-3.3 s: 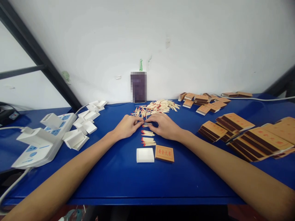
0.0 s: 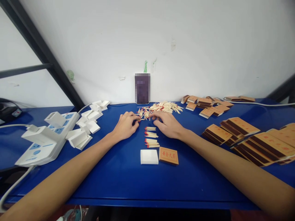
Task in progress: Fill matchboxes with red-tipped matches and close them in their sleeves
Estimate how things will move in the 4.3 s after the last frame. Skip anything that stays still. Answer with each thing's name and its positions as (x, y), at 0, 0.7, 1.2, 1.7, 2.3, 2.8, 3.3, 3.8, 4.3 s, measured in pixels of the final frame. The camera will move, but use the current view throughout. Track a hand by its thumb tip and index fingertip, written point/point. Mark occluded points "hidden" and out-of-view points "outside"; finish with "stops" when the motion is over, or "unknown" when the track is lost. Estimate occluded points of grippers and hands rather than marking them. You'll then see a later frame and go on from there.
left hand: (138, 121)/(141, 119) (136, 121)/(140, 122) (132, 118)/(137, 119) (138, 120)/(139, 120) (135, 124)/(136, 125) (141, 122)/(144, 122) (136, 121)/(138, 121) (139, 120)/(141, 120) (142, 122)/(145, 121)
right hand: (155, 121)/(148, 118) (146, 118)/(144, 123) (150, 120)/(147, 124) (150, 118)/(148, 122) (155, 118)/(150, 118) (155, 120)/(150, 120) (153, 119)/(153, 121) (151, 123)/(149, 121) (150, 123)/(149, 122)

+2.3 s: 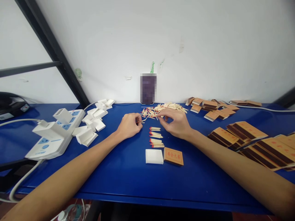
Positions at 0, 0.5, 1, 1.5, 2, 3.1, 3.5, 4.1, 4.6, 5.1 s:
left hand: (139, 124)/(141, 124) (145, 122)/(148, 122) (141, 121)/(143, 120) (143, 120)/(146, 119) (147, 121)/(149, 121) (144, 121)/(147, 118) (145, 124)/(150, 119) (146, 126)/(153, 122) (146, 124)/(150, 123) (146, 124)/(149, 123)
right hand: (160, 118)/(156, 118) (160, 120)/(155, 120) (158, 119)/(157, 121) (155, 123)/(153, 121) (155, 123)/(153, 122) (158, 128)/(158, 130) (155, 119)/(155, 117) (160, 121)/(157, 123) (162, 122)/(159, 124) (161, 125)/(160, 127)

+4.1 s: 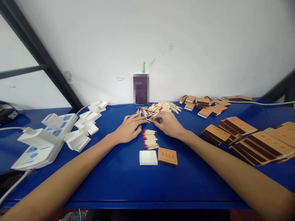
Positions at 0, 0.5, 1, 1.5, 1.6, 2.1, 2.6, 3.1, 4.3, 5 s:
left hand: (141, 127)/(148, 123) (141, 125)/(144, 124) (140, 125)/(144, 124) (136, 124)/(140, 122) (136, 125)/(140, 123) (139, 125)/(143, 123) (139, 124)/(139, 123) (139, 122)/(138, 124) (138, 124)/(139, 124) (142, 124)/(140, 125)

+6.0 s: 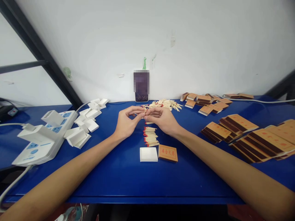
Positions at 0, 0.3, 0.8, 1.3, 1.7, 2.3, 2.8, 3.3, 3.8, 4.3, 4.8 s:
left hand: (147, 113)/(145, 111) (146, 113)/(145, 110) (141, 119)/(140, 120) (140, 117)/(139, 119) (144, 115)/(143, 118) (142, 117)/(142, 119) (140, 117)/(140, 120) (140, 117)/(140, 119) (140, 117)/(140, 121) (137, 120)/(142, 120) (138, 121)/(143, 121)
right hand: (143, 119)/(146, 116) (144, 117)/(147, 114) (154, 119)/(149, 121) (153, 117)/(148, 117) (145, 118)/(144, 116) (150, 115)/(147, 114) (152, 119)/(149, 122) (151, 123)/(148, 123) (150, 123)/(150, 124) (153, 123)/(147, 123) (155, 119)/(154, 121)

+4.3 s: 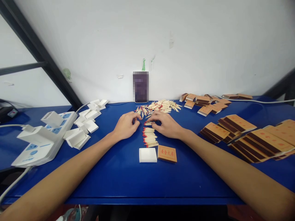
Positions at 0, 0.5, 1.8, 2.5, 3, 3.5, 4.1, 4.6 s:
small bunch of red-tipped matches: (149, 138) (149, 138) (149, 138) (149, 135) (149, 130) (149, 128) stops
left hand: (136, 121)/(141, 121) (138, 122)/(143, 122) (142, 125)/(148, 125) (139, 123)/(145, 125) (140, 123)/(144, 127) (143, 126)/(145, 126) (145, 132)/(145, 126) (144, 131)/(145, 126)
right hand: (153, 123)/(147, 123) (155, 120)/(153, 121) (154, 124)/(155, 126) (151, 148)/(141, 126) (150, 137)/(144, 128) (150, 131)/(146, 127) (149, 131)/(145, 126) (149, 131)/(146, 128)

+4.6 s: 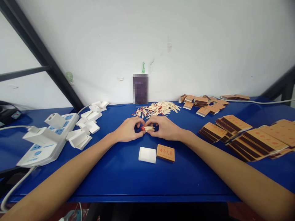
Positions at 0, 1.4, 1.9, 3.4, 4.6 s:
white matchbox tray: (147, 155) (145, 138) stops
small bunch of red-tipped matches: (148, 128) (147, 127) (146, 135) (145, 138) (145, 138)
left hand: (144, 132)/(145, 127) (145, 147)/(137, 133) (145, 146)/(140, 133) (144, 145)/(147, 138) (144, 144)/(146, 138)
right hand: (149, 131)/(146, 129) (148, 127)/(144, 127) (147, 137)/(143, 139) (150, 138)/(152, 139) (150, 139)/(151, 141)

